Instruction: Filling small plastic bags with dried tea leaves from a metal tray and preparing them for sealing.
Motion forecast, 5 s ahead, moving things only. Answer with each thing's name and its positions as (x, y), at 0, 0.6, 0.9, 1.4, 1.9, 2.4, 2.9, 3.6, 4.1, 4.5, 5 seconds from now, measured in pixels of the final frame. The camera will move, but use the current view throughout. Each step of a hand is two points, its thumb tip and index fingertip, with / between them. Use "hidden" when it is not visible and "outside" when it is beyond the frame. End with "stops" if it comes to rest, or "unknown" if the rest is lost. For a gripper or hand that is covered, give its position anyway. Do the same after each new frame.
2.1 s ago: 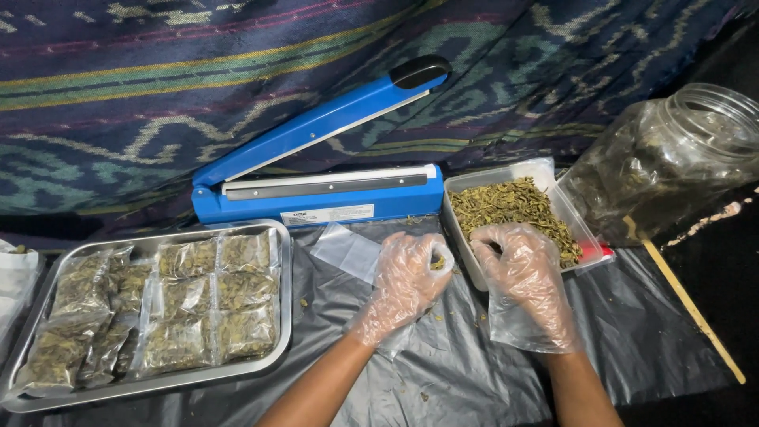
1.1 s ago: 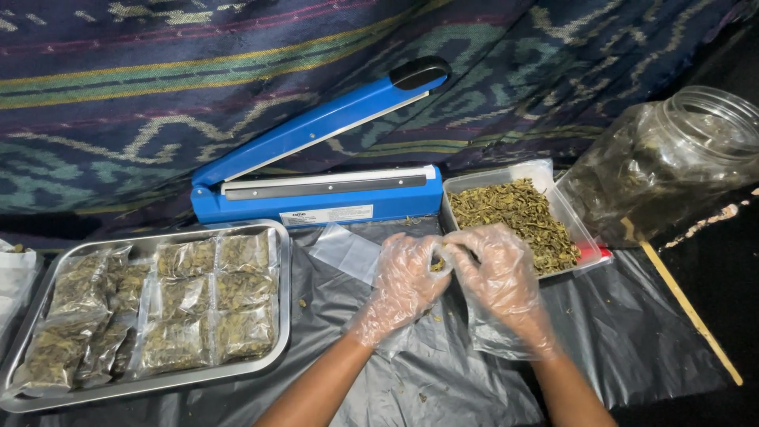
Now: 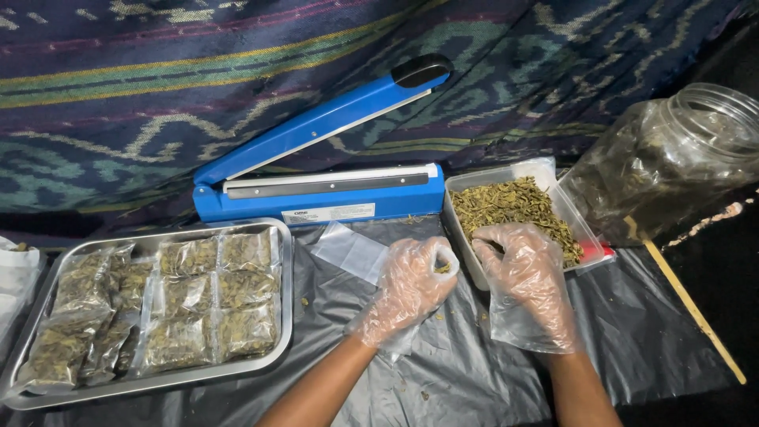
right hand: (475, 246)/(477, 237) (478, 238)/(479, 231) (458, 247)/(457, 239) (493, 231)/(490, 223) (477, 251)/(476, 237) (477, 245)/(476, 240) (458, 244)/(458, 244) (472, 248)/(471, 234) (476, 245)/(477, 235) (477, 245)/(479, 240) (480, 239)/(481, 235)

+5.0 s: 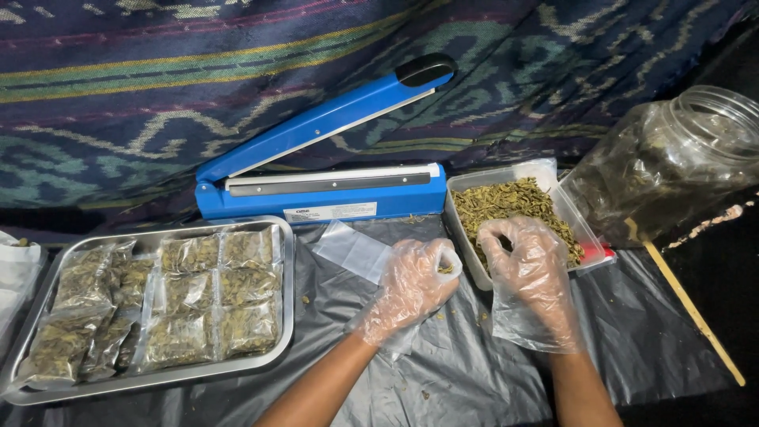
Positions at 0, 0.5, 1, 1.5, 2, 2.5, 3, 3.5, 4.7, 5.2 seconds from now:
small clear plastic bag of tea leaves: (447, 264) (446, 264) (447, 263) (448, 263) (446, 263) (447, 264) (448, 264) (448, 264) (443, 265) (437, 253)
right hand: (481, 238)/(483, 235) (462, 240)/(460, 241) (472, 234)/(471, 230) (476, 250)/(477, 237) (475, 251)/(474, 244) (471, 253)/(469, 246) (469, 255)/(472, 247) (465, 239)/(468, 237) (446, 260)/(441, 252) (442, 264)/(440, 257)

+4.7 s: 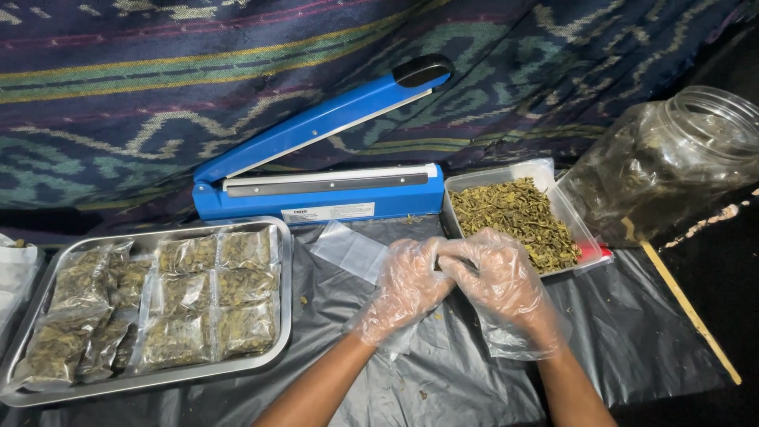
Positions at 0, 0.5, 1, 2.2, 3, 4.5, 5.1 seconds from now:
small clear plastic bag of tea leaves: (440, 266) (434, 254) (454, 241) (429, 272) (431, 278) (433, 294) (437, 277)
left hand: (448, 256)/(438, 264) (453, 258)/(440, 250) (451, 251)/(441, 226) (416, 255)/(421, 249) (428, 251)/(429, 252) (439, 262)/(435, 262) (440, 256)/(439, 246)
right hand: (443, 261)/(438, 253) (439, 265)/(437, 258) (470, 239)/(462, 238) (442, 265)/(446, 264) (452, 268)/(453, 274) (450, 273)/(446, 278) (453, 261)/(449, 262)

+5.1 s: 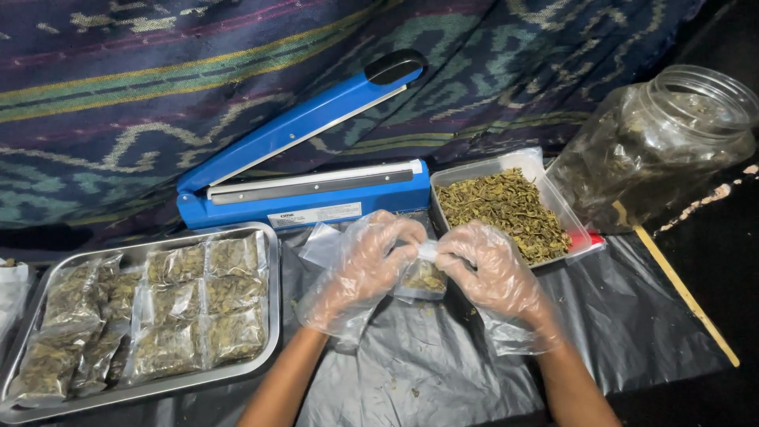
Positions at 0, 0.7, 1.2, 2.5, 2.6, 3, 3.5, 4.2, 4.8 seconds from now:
small clear plastic bag of tea leaves: (423, 274) (417, 244) (412, 251) (422, 239) (421, 236) (428, 223) (426, 227) (429, 232) (431, 235)
left hand: (424, 252)/(423, 242) (440, 278)/(414, 217) (441, 263)/(423, 238) (446, 249)/(429, 232) (448, 243)/(430, 227) (450, 219)/(436, 213) (452, 230)/(437, 219) (452, 239)/(439, 222) (456, 240)/(444, 224)
right hand: (439, 257)/(435, 258) (436, 251)/(429, 241) (441, 239)/(435, 235) (452, 210)/(452, 203) (452, 209)/(453, 203) (458, 201)/(457, 196) (447, 220)/(440, 214) (437, 241)/(433, 234) (463, 201)/(457, 195)

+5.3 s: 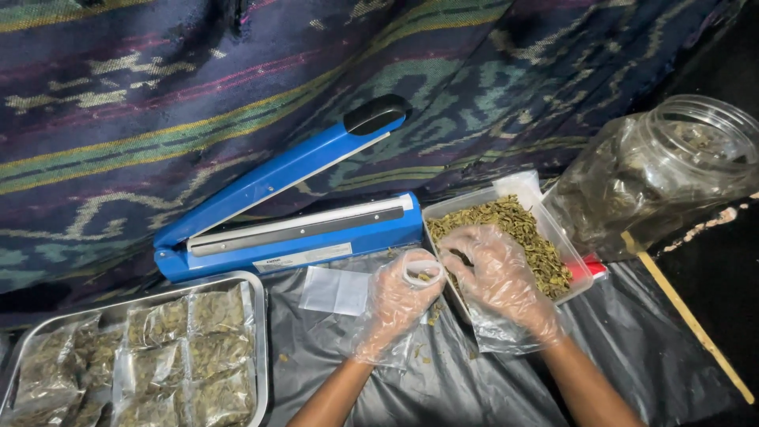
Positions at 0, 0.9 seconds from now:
right hand: (443, 258)/(443, 246) (434, 273)/(430, 266)

